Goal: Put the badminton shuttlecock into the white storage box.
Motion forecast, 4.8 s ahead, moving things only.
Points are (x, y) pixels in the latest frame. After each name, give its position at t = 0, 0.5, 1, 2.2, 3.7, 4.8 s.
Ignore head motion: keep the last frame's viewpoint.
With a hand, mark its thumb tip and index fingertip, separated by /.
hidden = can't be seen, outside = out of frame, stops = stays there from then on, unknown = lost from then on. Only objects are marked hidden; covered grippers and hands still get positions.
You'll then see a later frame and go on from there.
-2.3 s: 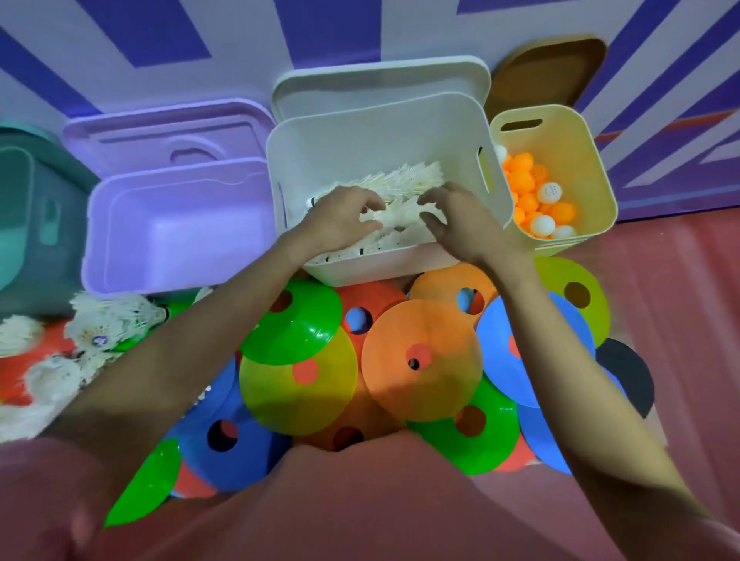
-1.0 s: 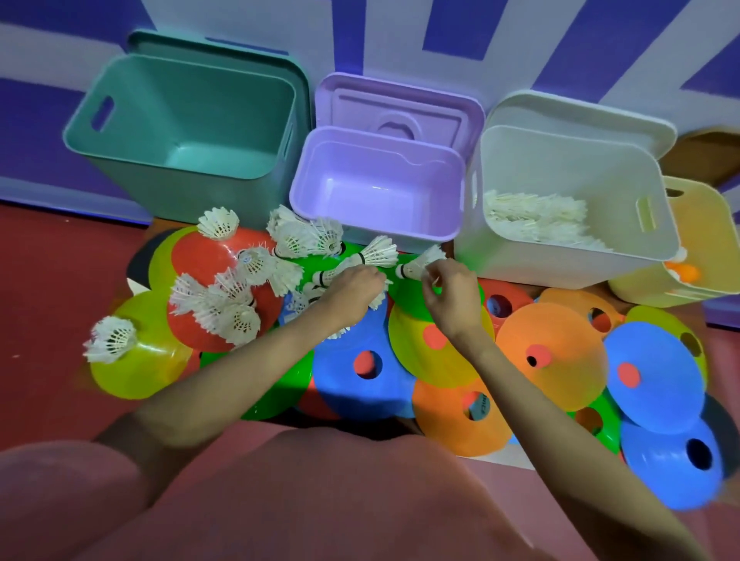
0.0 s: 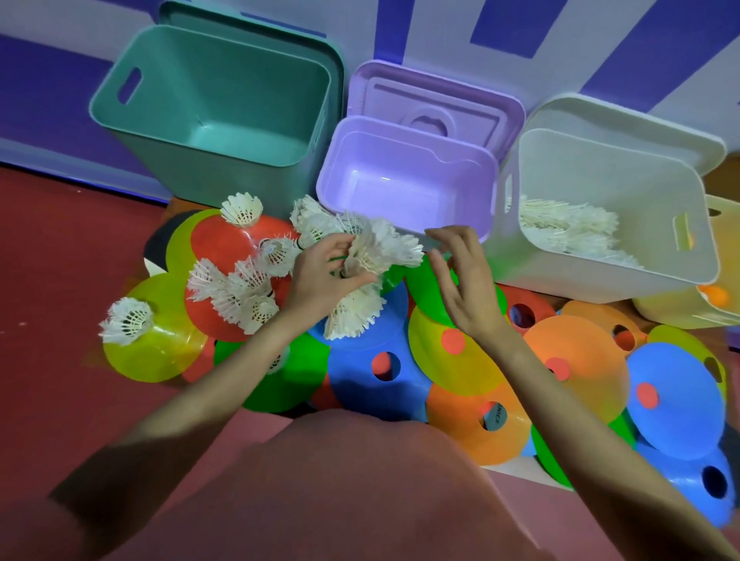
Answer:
white feather shuttlecock: (365, 254) (341, 251) (337, 265) (326, 266) (566, 206) (565, 201)
white feather shuttlecock: (379, 243) (353, 235) (352, 258) (338, 251) (573, 208) (574, 204)
white feather shuttlecock: (407, 251) (402, 255) (400, 224) (348, 237) (587, 208) (591, 203)
left hand: (375, 277)/(358, 238) (348, 269)/(327, 229) (349, 282)/(332, 244) (334, 289)/(313, 254) (547, 220)/(552, 192) (556, 205)/(567, 189)
right hand: (429, 252)/(428, 234) (414, 260)/(421, 256) (431, 239)/(428, 235) (387, 265)/(390, 272) (610, 211)/(615, 188) (575, 233)/(577, 203)

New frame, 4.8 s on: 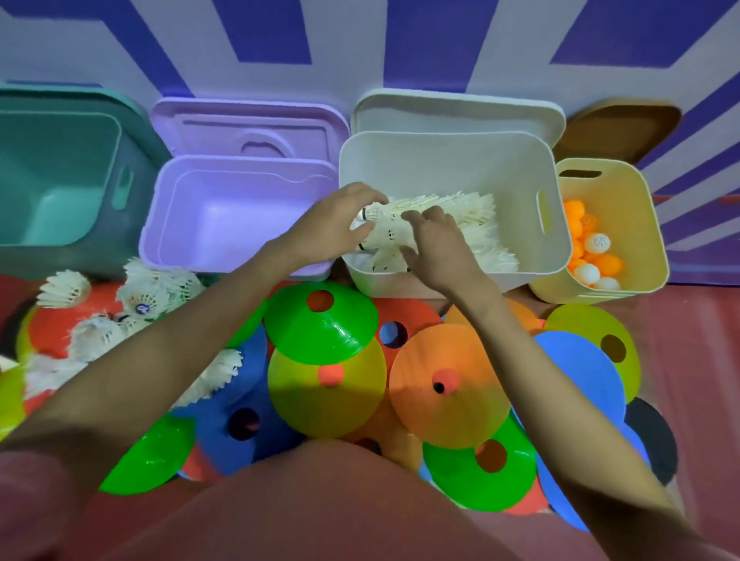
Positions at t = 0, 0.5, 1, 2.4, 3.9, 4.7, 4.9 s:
white feather shuttlecock: (220, 368) (220, 368) (211, 368) (151, 344) (85, 358) (117, 357) (160, 347)
white feather shuttlecock: hidden hidden (126, 345) hidden hidden (154, 354) (214, 332)
left hand: (370, 222)/(383, 200) (175, 335)/(187, 312) (147, 404)/(184, 385) (120, 392)/(99, 361) (64, 396)/(34, 377) (89, 396)/(65, 368) (130, 385)/(113, 356)
right hand: (406, 245)/(406, 211) (263, 349)/(254, 323) (228, 372)/(224, 354) (204, 346)/(203, 354) (147, 353)/(147, 336) (166, 332)/(182, 330) (245, 324)/(245, 334)

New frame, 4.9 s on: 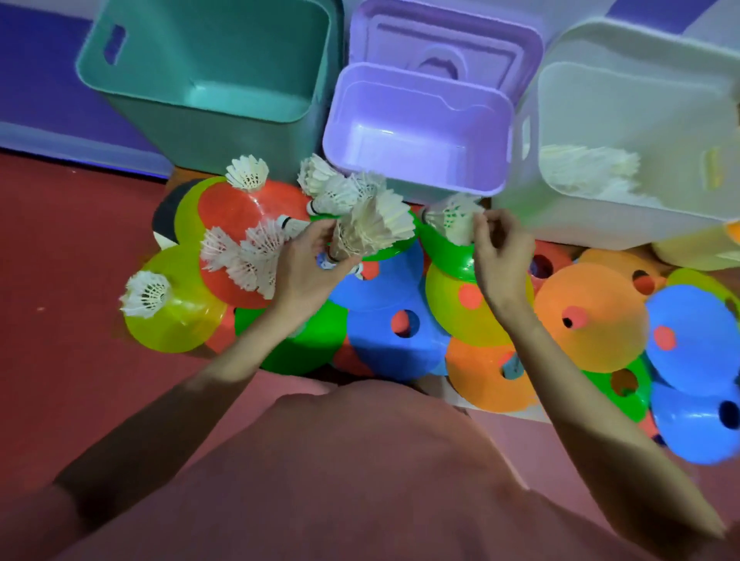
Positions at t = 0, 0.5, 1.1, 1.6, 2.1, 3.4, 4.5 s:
white feather shuttlecock: (351, 237) (471, 223) (613, 119) (688, 143) (628, 169) hidden hidden
white feather shuttlecock: (452, 217) (532, 209) (695, 106) outside (667, 166) hidden hidden
white feather shuttlecock: (294, 228) (294, 228) hidden hidden hidden hidden (324, 231)
white feather shuttlecock: (344, 268) (344, 268) (344, 268) (344, 268) (344, 268) (344, 268) (384, 231)
left hand: (358, 257)/(345, 228) (473, 243)/(467, 207) (621, 135)/(606, 108) (671, 165)/(663, 145) (612, 186)/(604, 168) (366, 233)/(373, 218) (314, 249)/(327, 213)
right hand: (481, 214)/(473, 226) (549, 210)/(552, 223) (712, 145)/(695, 129) outside (697, 173)/(688, 157) (450, 267)/(445, 240) (396, 246)/(396, 247)

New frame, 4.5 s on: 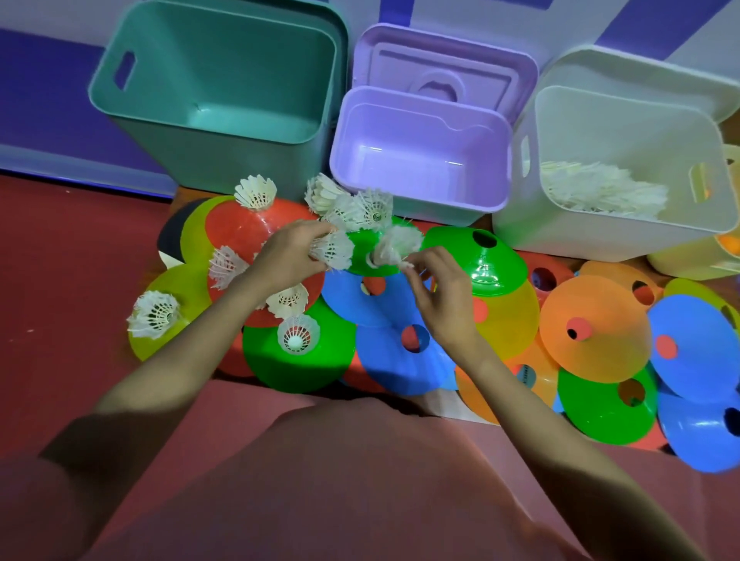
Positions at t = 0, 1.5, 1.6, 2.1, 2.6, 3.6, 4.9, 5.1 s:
white feather shuttlecock: (298, 335) (298, 335) (298, 335) (298, 335) (298, 333) (545, 226) (584, 157) (590, 154)
white feather shuttlecock: (332, 249) (234, 310) (232, 310) (229, 327) (234, 332) (509, 233) (572, 151) (579, 149)
white feather shuttlecock: (394, 248) (237, 303) (233, 304) (229, 320) (235, 323) (539, 230) (592, 146) (599, 146)
white feather shuttlecock: (287, 300) (285, 275) (273, 287) (260, 296) (261, 294) (518, 230) (570, 159) (577, 156)
left hand: (324, 266)/(336, 231) (251, 319)/(230, 286) (253, 320)/(232, 285) (258, 332)/(236, 297) (260, 336)/(236, 306) (490, 253)/(484, 216) (534, 168)/(537, 152) (541, 160)/(552, 131)
right hand: (407, 263)/(407, 264) (313, 260)/(314, 268) (298, 273)/(298, 280) (270, 285)/(275, 291) (312, 326)/(323, 322) (573, 213)/(574, 224) (598, 165)/(602, 179) (600, 169)/(608, 162)

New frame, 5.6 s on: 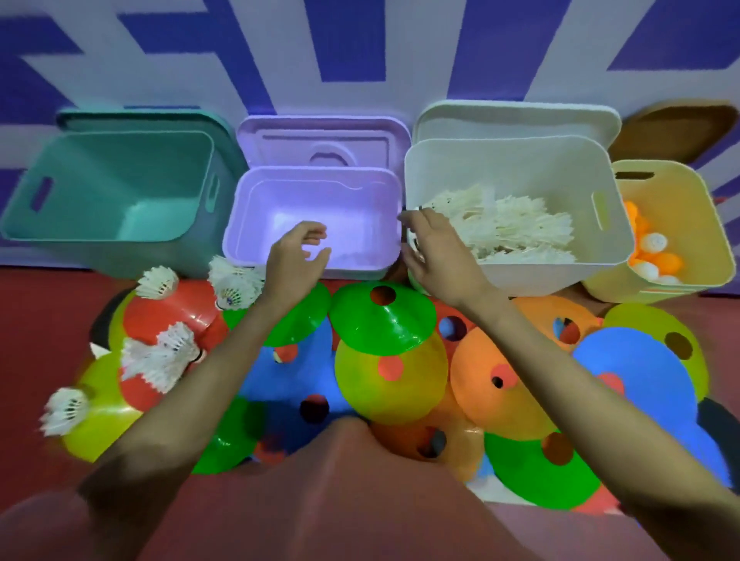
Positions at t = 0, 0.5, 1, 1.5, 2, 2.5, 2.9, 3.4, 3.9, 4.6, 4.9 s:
white feather shuttlecock: (235, 291) (235, 291) (238, 294) (202, 306) (186, 305) (153, 306) (155, 311) (168, 312) (144, 313) (149, 321) (187, 309)
white feather shuttlecock: (259, 286) (259, 286) (259, 288) (212, 275) (171, 290) (142, 293) (145, 297) (158, 300) (129, 300) (140, 307) (185, 298)
white feather shuttlecock: (222, 272) (222, 272) (222, 272) (222, 272) (220, 275) (219, 278) (207, 275) (172, 277) (160, 277) (172, 279) (221, 278)
white feather shuttlecock: hidden hidden hidden hidden hidden hidden hidden hidden (208, 275) (197, 278) (233, 263)
left hand: (325, 250)/(323, 232) (228, 309)/(207, 289) (238, 317)/(218, 288) (203, 322)/(189, 303) (191, 321)/(174, 295) (163, 319)/(140, 305) (160, 322)/(137, 303) (175, 324)/(154, 300) (151, 322)/(132, 305) (157, 326)/(140, 309) (194, 325)/(179, 299)
right hand: (407, 248)/(402, 221) (298, 334)/(279, 296) (274, 308)/(276, 293) (231, 303)/(231, 284) (172, 316)/(175, 302) (220, 283)/(210, 277) (205, 278)/(203, 279) (152, 293)/(157, 293) (207, 296)/(221, 291) (203, 302)/(215, 307) (252, 279)/(255, 282)

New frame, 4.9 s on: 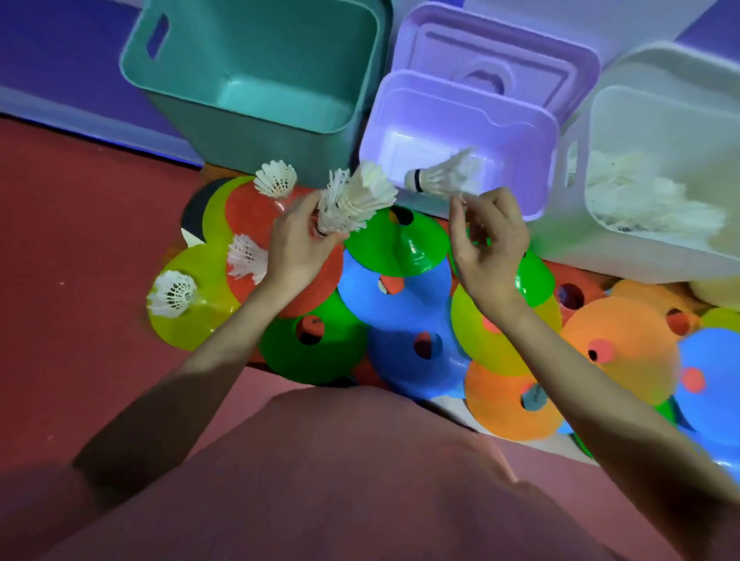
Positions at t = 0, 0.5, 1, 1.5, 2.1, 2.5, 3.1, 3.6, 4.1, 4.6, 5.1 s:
white feather shuttlecock: (275, 179) (275, 179) (275, 179) (275, 179) (275, 179) (275, 179) (275, 179) (277, 179) (262, 164) (251, 240) (204, 268)
white feather shuttlecock: (332, 215) (530, 200) (737, 143) (717, 159) (673, 177) hidden hidden hidden hidden hidden hidden
white feather shuttlecock: (345, 202) (553, 193) outside (734, 159) (688, 176) hidden hidden hidden hidden hidden hidden
white feather shuttlecock: (369, 190) (591, 192) outside outside (708, 176) hidden hidden hidden hidden hidden hidden
white feather shuttlecock: (443, 177) (616, 186) outside outside (720, 175) hidden hidden hidden hidden hidden hidden
white feather shuttlecock: (299, 246) (299, 246) (299, 246) (299, 246) (299, 246) (299, 246) (296, 247) (294, 247) (323, 205) (258, 219) (212, 256)
left hand: (346, 234)/(331, 202) (536, 224)/(531, 182) (707, 175)/(707, 144) (690, 184)/(699, 153) (676, 172)/(682, 143) (621, 161)/(614, 135) (339, 224)/(331, 202) (295, 203)/(254, 166) (275, 180)/(247, 146) (270, 257)/(249, 227) (217, 280)/(193, 250)
right hand: (463, 200)/(459, 204) (639, 210)/(622, 221) outside outside (713, 202)/outside (658, 207)/(688, 163) (413, 262)/(409, 212) (319, 268)/(302, 249) (338, 217)/(334, 215) (261, 239)/(258, 236) (268, 279)/(286, 258)

